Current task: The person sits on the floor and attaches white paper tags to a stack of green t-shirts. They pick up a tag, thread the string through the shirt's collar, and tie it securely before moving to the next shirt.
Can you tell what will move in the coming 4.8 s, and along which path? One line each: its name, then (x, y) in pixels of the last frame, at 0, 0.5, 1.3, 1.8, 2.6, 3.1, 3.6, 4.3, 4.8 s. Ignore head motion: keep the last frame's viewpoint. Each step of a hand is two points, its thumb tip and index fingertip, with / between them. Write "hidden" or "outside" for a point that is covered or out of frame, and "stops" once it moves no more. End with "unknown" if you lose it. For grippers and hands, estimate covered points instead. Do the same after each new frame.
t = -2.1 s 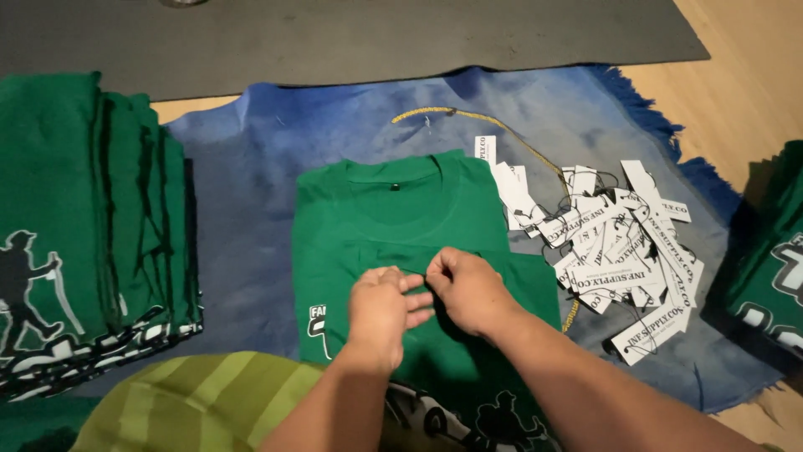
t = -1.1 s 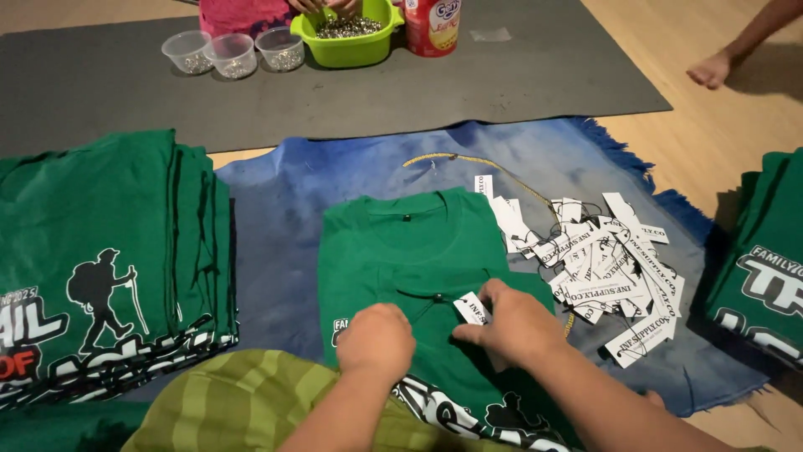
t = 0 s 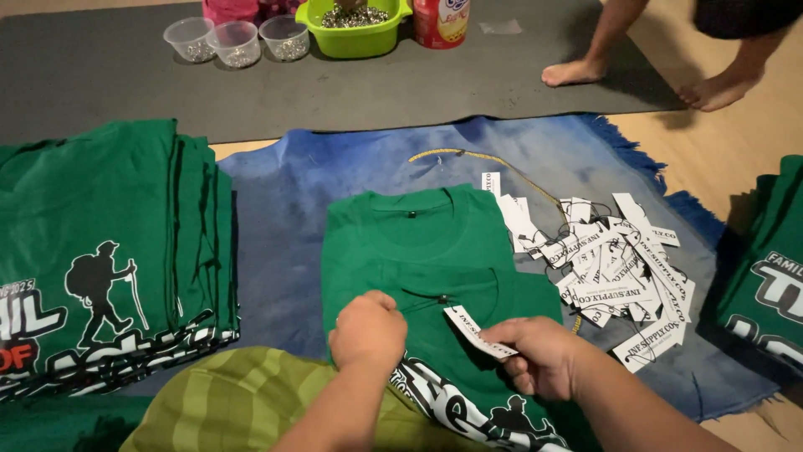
white paper tag with string: (478, 333) (445, 328) (438, 331) (444, 325) (455, 316) (451, 336) (451, 336) (470, 319) (466, 333)
left hand: (385, 317)/(393, 311) (430, 351)/(429, 360) (436, 327)/(428, 344) (437, 323)/(435, 336) (443, 304)/(444, 316) (394, 301)/(398, 309) (401, 307)/(409, 318) (406, 308)/(410, 319) (430, 328)/(438, 334)
right hand: (485, 334)/(490, 344) (455, 324)/(446, 326) (481, 304)/(475, 297) (471, 291)/(479, 277) (442, 328)/(442, 304) (502, 319)/(477, 290) (467, 291)/(478, 267) (453, 287)/(452, 311) (456, 310)/(459, 306)

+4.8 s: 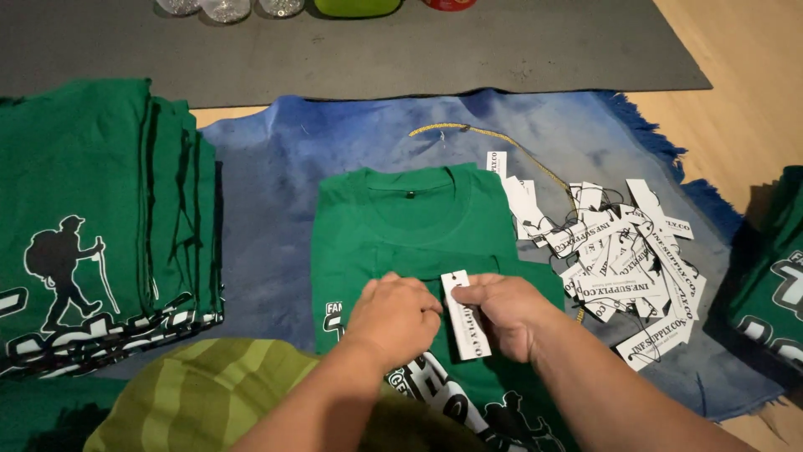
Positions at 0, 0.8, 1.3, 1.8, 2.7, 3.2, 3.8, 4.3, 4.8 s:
green printed t-shirt: (458, 352) (459, 355) (459, 355) (448, 332) (444, 317) (472, 328) outside outside outside
white paper tag with string: (465, 315) (457, 292) (455, 286) (458, 288) (446, 250) (452, 254) (783, 237) outside outside
left hand: (430, 310)/(438, 315) (435, 332)/(429, 323) (441, 313)/(445, 314) (386, 249)/(405, 234) (373, 281)/(335, 275) (396, 284)/(397, 280) (737, 266)/(746, 239) (762, 297)/(762, 279) (593, 306)/(580, 271)
right hand: (457, 291)/(459, 286) (457, 276)/(465, 276) (465, 297)/(469, 294) (506, 262)/(473, 233) (506, 282)/(517, 265) (527, 311)/(516, 276) outside outside (700, 381)/(765, 313)

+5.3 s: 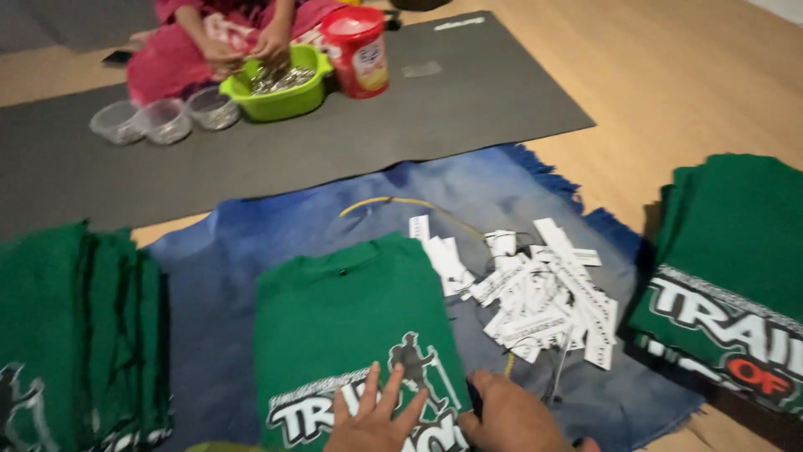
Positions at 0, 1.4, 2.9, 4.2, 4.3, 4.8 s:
white paper tag with string: hidden (546, 337) (426, 352) (494, 343) (491, 347) (474, 355)
left hand: (401, 447)/(423, 396) outside/(376, 439) (409, 402)/(423, 376) (409, 389)/(417, 398) (406, 389)/(418, 397) (412, 404)/(416, 425)
right hand: (472, 425)/(474, 392) (494, 384)/(501, 386) (411, 395)/(408, 396) (495, 354)/(487, 353) (499, 354)/(496, 356) (417, 422)/(397, 391)

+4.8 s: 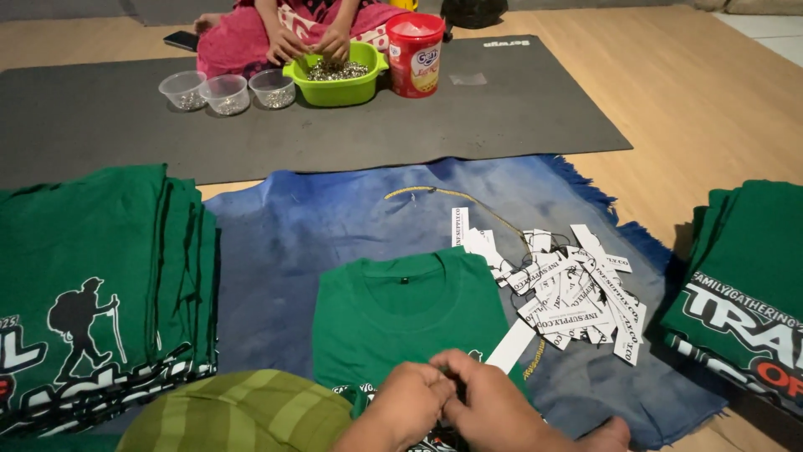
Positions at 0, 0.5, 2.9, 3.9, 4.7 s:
green printed t-shirt: (412, 336) (412, 336) (415, 345) (435, 357) (438, 363)
white paper tag with string: (509, 348) (518, 339) hidden (542, 343) (543, 338)
left hand: (444, 389)/(446, 408) (435, 378)/(437, 397) outside (423, 297)/(427, 299) (429, 297)/(424, 301)
right hand: (450, 404)/(432, 373) (486, 403)/(467, 363) (469, 358)/(471, 364) (453, 331)/(454, 338) (446, 311)/(445, 316)

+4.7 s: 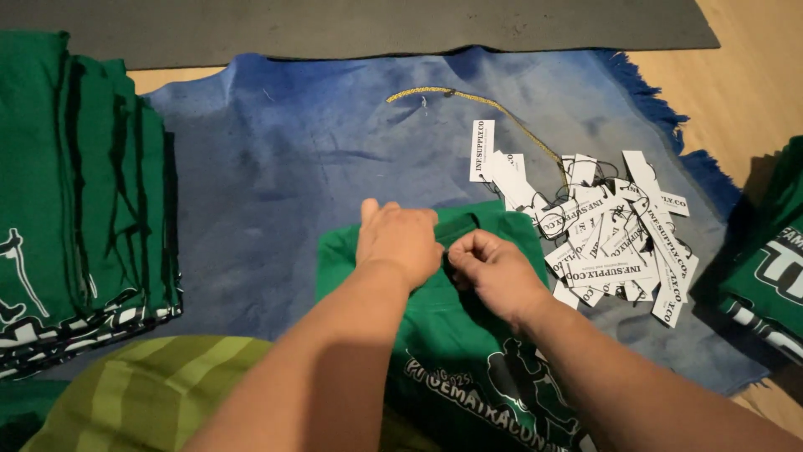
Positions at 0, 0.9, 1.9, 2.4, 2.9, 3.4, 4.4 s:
left hand: (431, 240)/(424, 242) (419, 273)/(415, 245) (424, 268)/(420, 243) (422, 270)/(419, 242) (423, 265)/(419, 239) stops
right hand: (450, 257)/(448, 262) (438, 270)/(436, 273) (439, 274)/(435, 274) (435, 274)/(435, 273) (437, 258)/(431, 263) stops

